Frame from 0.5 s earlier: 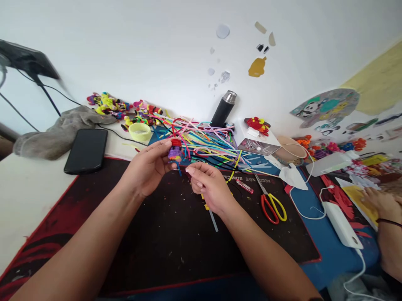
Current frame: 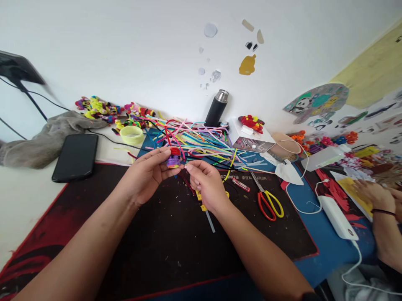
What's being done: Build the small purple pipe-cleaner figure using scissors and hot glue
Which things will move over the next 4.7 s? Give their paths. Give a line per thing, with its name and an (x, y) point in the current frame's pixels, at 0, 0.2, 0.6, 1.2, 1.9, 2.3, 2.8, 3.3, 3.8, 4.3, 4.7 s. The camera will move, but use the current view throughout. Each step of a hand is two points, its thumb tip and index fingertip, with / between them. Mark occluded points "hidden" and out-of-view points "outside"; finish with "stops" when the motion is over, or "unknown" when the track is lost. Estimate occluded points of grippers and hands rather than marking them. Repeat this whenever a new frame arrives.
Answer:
purple pipe-cleaner figure with red hat: (174, 157) (175, 159) (176, 160) (177, 159) (178, 158) (181, 162) (183, 163) stops
tiny googly eye: (183, 166) (184, 167) (186, 166) (188, 165) (188, 164) (191, 163) (187, 167) (188, 168) (186, 169) (188, 168) (189, 168)
left hand: (174, 151)/(172, 151) (174, 152)/(174, 151) (176, 152)/(173, 151) (176, 151)/(173, 151) (177, 151)/(176, 151) (182, 154)/(178, 152) (185, 155)/(180, 153) (185, 156)/(180, 154) stops
right hand: (186, 165)/(187, 168) (186, 165)/(188, 167) (188, 163)/(190, 166) (190, 161)/(191, 165) (191, 162)/(191, 166) (193, 161)/(192, 164) (189, 166)/(187, 168) (189, 166)/(189, 169) (188, 167)/(187, 170) (186, 170)/(186, 173) (190, 168)/(190, 171)

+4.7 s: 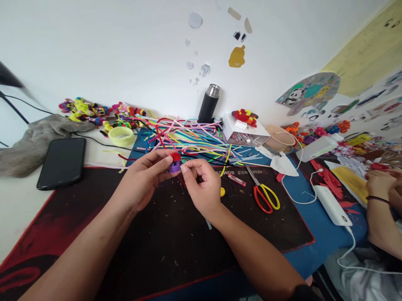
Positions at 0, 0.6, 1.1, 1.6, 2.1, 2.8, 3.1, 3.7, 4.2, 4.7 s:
left hand: (177, 156)/(172, 156) (181, 159)/(177, 156) (180, 159)/(176, 156) (177, 158)/(175, 153) (177, 158)/(176, 156) (183, 165)/(179, 157) (184, 165)/(180, 157) (187, 166)/(181, 159) (189, 169)/(179, 159) (191, 174)/(181, 160)
right hand: (182, 166)/(182, 170) (182, 168)/(181, 170) (184, 169)/(181, 169) (189, 163)/(187, 161) (170, 180)/(172, 152) (175, 177)/(175, 154) stops

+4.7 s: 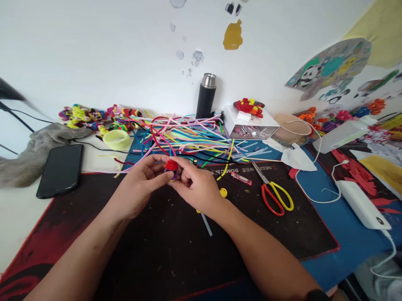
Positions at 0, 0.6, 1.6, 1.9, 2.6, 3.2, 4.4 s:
left hand: (181, 178)/(172, 162) (177, 169)/(174, 161) (171, 161)/(172, 156) (172, 162)/(173, 157) (173, 163)/(171, 160) stops
right hand: (169, 181)/(167, 157) (168, 181)/(168, 157) (176, 171)/(173, 157) (173, 174)/(172, 159) (172, 175)/(172, 161) (171, 176)/(172, 163) (175, 174)/(173, 162)

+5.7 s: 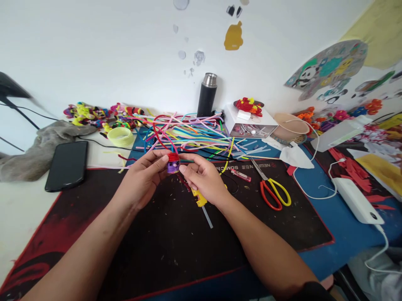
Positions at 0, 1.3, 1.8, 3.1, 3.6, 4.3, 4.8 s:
left hand: (173, 156)/(170, 154) (173, 155)/(170, 153) (176, 157)/(174, 155) (181, 160)/(177, 158) (181, 161)/(178, 159) (177, 158)/(175, 157) (176, 157)/(173, 156)

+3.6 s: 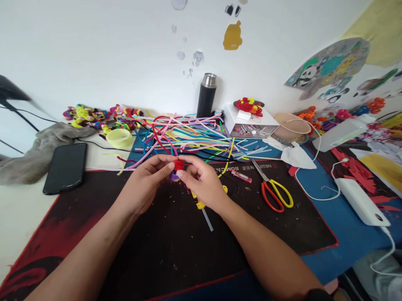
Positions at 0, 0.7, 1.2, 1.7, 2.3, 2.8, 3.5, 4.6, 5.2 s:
left hand: (180, 163)/(177, 161) (176, 160)/(174, 159) (175, 159)/(173, 158) (177, 161)/(175, 159) (177, 162)/(175, 159) (178, 162)/(175, 159) (176, 161)/(174, 158) (173, 158)/(171, 157) (171, 156)/(173, 157)
right hand: (176, 172)/(174, 159) (179, 163)/(177, 156) (178, 166)/(176, 157) (176, 171)/(174, 158) (175, 172)/(174, 160) (175, 172)/(174, 160) (177, 167)/(176, 157) (171, 177)/(173, 154) (173, 178)/(174, 154)

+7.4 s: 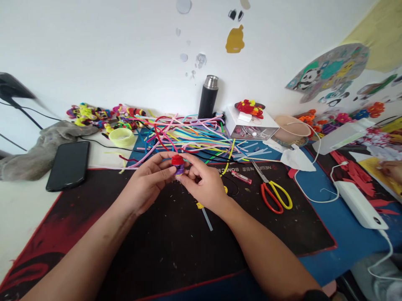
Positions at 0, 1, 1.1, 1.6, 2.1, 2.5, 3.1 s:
left hand: (181, 167)/(178, 156) (185, 169)/(179, 156) (184, 168)/(179, 157) (184, 168)/(179, 156) (185, 176)/(181, 152) (186, 178)/(182, 154) (182, 168)/(178, 149)
right hand: (178, 175)/(176, 155) (177, 174)/(179, 152) (178, 175)/(179, 152) (178, 175)/(178, 152) (177, 174)/(179, 151) (177, 172)/(180, 151) (183, 166)/(182, 153)

